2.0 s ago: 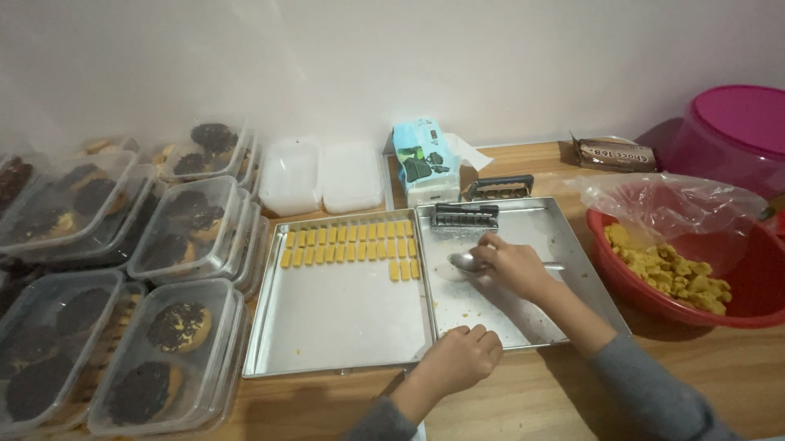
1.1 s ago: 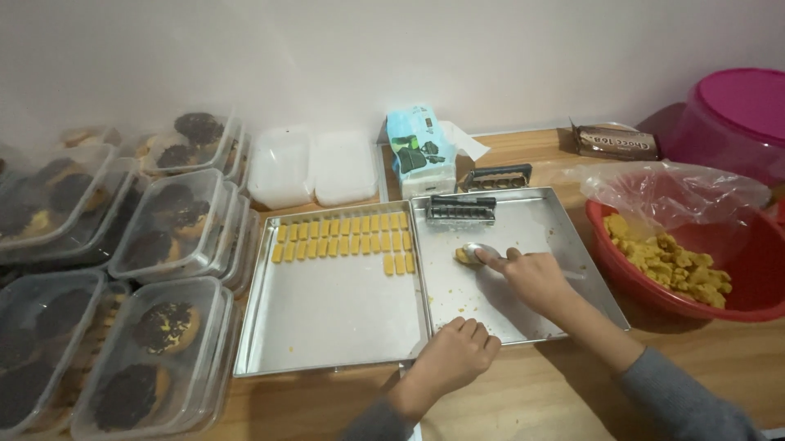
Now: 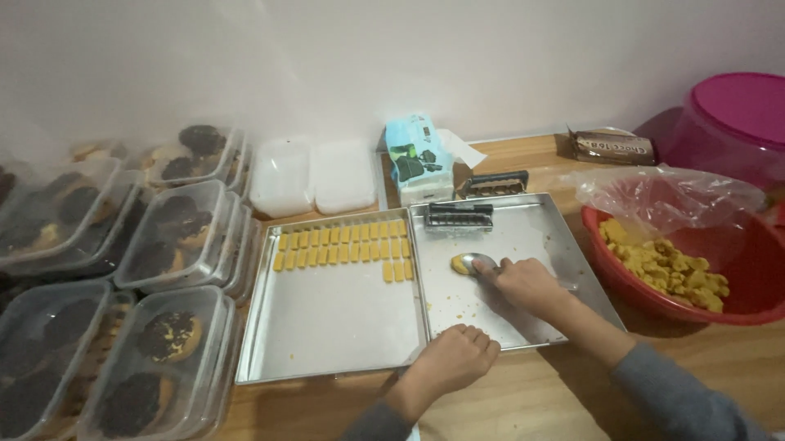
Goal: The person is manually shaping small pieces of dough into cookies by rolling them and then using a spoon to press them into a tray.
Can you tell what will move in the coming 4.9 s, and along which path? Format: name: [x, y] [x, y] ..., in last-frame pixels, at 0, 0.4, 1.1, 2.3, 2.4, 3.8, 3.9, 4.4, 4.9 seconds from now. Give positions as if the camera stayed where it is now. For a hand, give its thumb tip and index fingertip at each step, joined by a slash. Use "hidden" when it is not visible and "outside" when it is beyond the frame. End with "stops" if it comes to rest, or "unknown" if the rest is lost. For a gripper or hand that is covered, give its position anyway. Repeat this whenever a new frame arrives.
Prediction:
metal spoon: [503, 271] [506, 258] [498, 259] [504, 257] [511, 249] [500, 241] [504, 255] [503, 267] [510, 262]
right hand: [508, 282]/[475, 260] [515, 266]/[477, 253] [497, 263]/[461, 253] [512, 267]/[481, 255] [502, 249]/[483, 239] [483, 240]/[472, 213] [500, 260]/[475, 247] [495, 273]/[475, 262] [506, 269]/[485, 261]

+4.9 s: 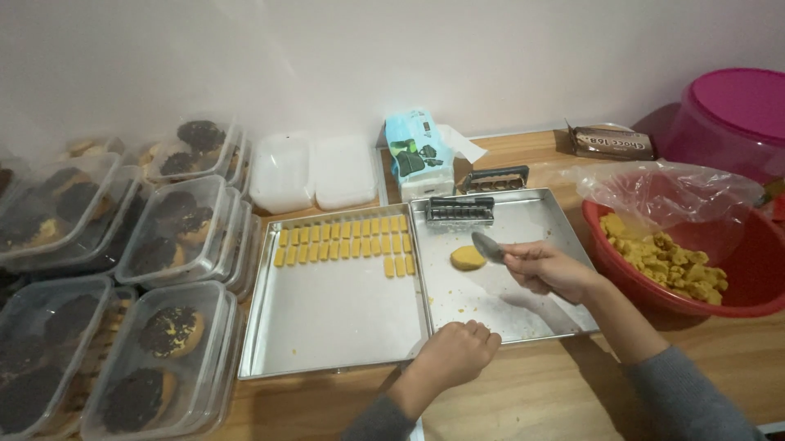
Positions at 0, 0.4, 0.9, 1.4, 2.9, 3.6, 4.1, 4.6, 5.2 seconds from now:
metal spoon: [510, 257] [498, 266] [492, 267] [496, 261] [488, 269] [494, 261] [503, 267] [496, 270] [490, 269]
right hand: [506, 264]/[486, 257] [501, 269]/[468, 257] [485, 272]/[465, 264] [489, 267]/[472, 253] [491, 274]/[462, 257] [488, 267]/[467, 252] [500, 273]/[473, 249] [495, 276]/[470, 266] [488, 273]/[462, 259]

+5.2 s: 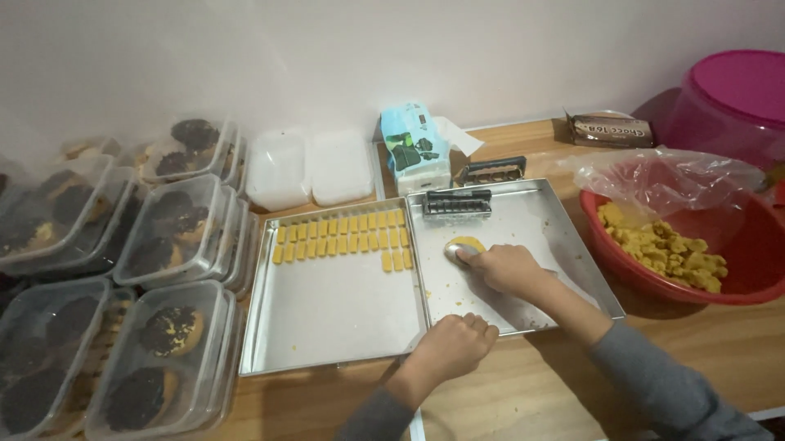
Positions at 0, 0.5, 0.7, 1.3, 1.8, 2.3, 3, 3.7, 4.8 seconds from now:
metal spoon: [486, 261] [491, 249] [492, 249] [490, 254] [500, 256] [539, 248] [530, 235] [521, 223] [521, 223]
black-handled multi-slot cookie cutter: [457, 205] [457, 205] [457, 205] [457, 205] [457, 205] [457, 205] [457, 205] [476, 234] [486, 246]
right hand: [484, 265]/[458, 251] [490, 255]/[469, 245] [487, 253]/[470, 245] [482, 260]/[462, 249] [494, 257]/[477, 252] [541, 241]/[527, 236] [512, 214]/[492, 190] [511, 232]/[479, 220] [518, 239]/[488, 229]

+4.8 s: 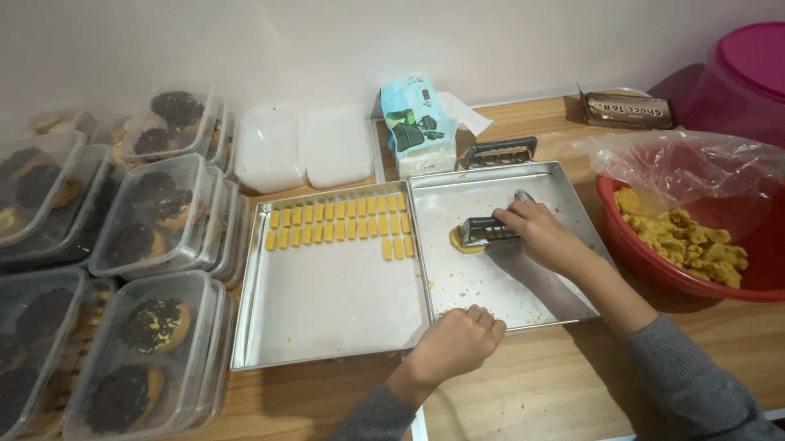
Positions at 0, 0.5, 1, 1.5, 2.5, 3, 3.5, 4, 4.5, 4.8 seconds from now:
right hand: [526, 226]/[495, 215] [527, 231]/[494, 216] [529, 231]/[495, 217] [528, 229]/[496, 214] [528, 229]/[493, 215] [481, 222]/[494, 233] [482, 224]/[488, 235] [480, 222]/[483, 236] [483, 223]/[481, 232] [478, 221]/[490, 232]

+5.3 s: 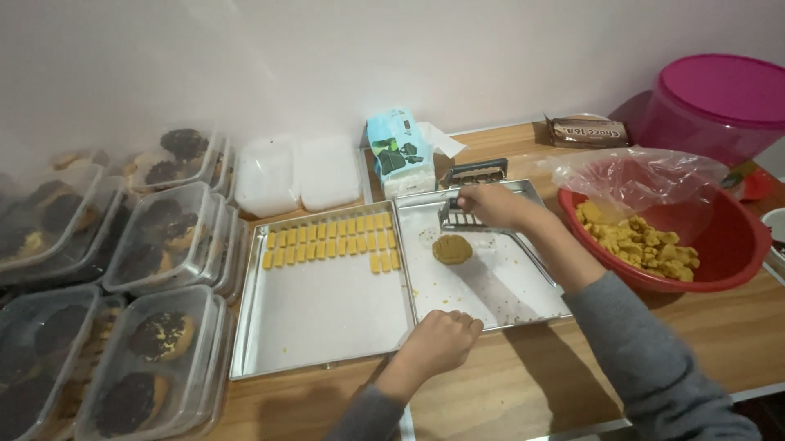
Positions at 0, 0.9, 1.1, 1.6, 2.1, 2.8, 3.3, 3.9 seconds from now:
metal spoon: [525, 246] [525, 246] [522, 243] [517, 237] [518, 237] [506, 193] [524, 201] [527, 209]
black-handled multi-slot cookie cutter: [473, 216] [435, 217] stops
right hand: [463, 202]/[470, 216] [433, 207]/[423, 212] [441, 212]/[429, 190] [523, 245]/[523, 244] [515, 247]/[517, 247] [494, 195]/[497, 196] [521, 185]/[519, 190] [523, 193]/[522, 194]

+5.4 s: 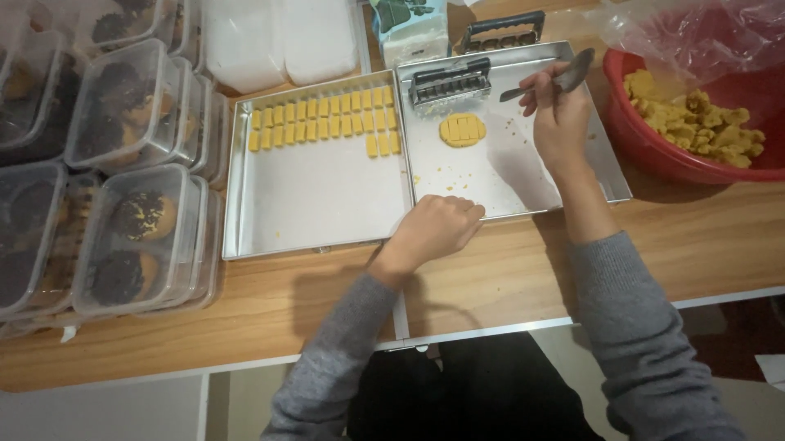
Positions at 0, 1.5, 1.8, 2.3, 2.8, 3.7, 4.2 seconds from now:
metal spoon: [547, 82] [538, 85] [538, 86] [535, 81] [537, 84] [521, 102] [516, 105]
left hand: [475, 216]/[457, 228] [477, 218]/[462, 227] [476, 217]/[462, 227] [484, 220]/[476, 220] [482, 223]/[473, 225] stops
right hand: [541, 71]/[535, 79] [533, 76]/[530, 84] [533, 77]/[527, 85] [533, 69]/[526, 78] [538, 73]/[532, 77] [524, 89]/[517, 94] [521, 93]/[514, 98]

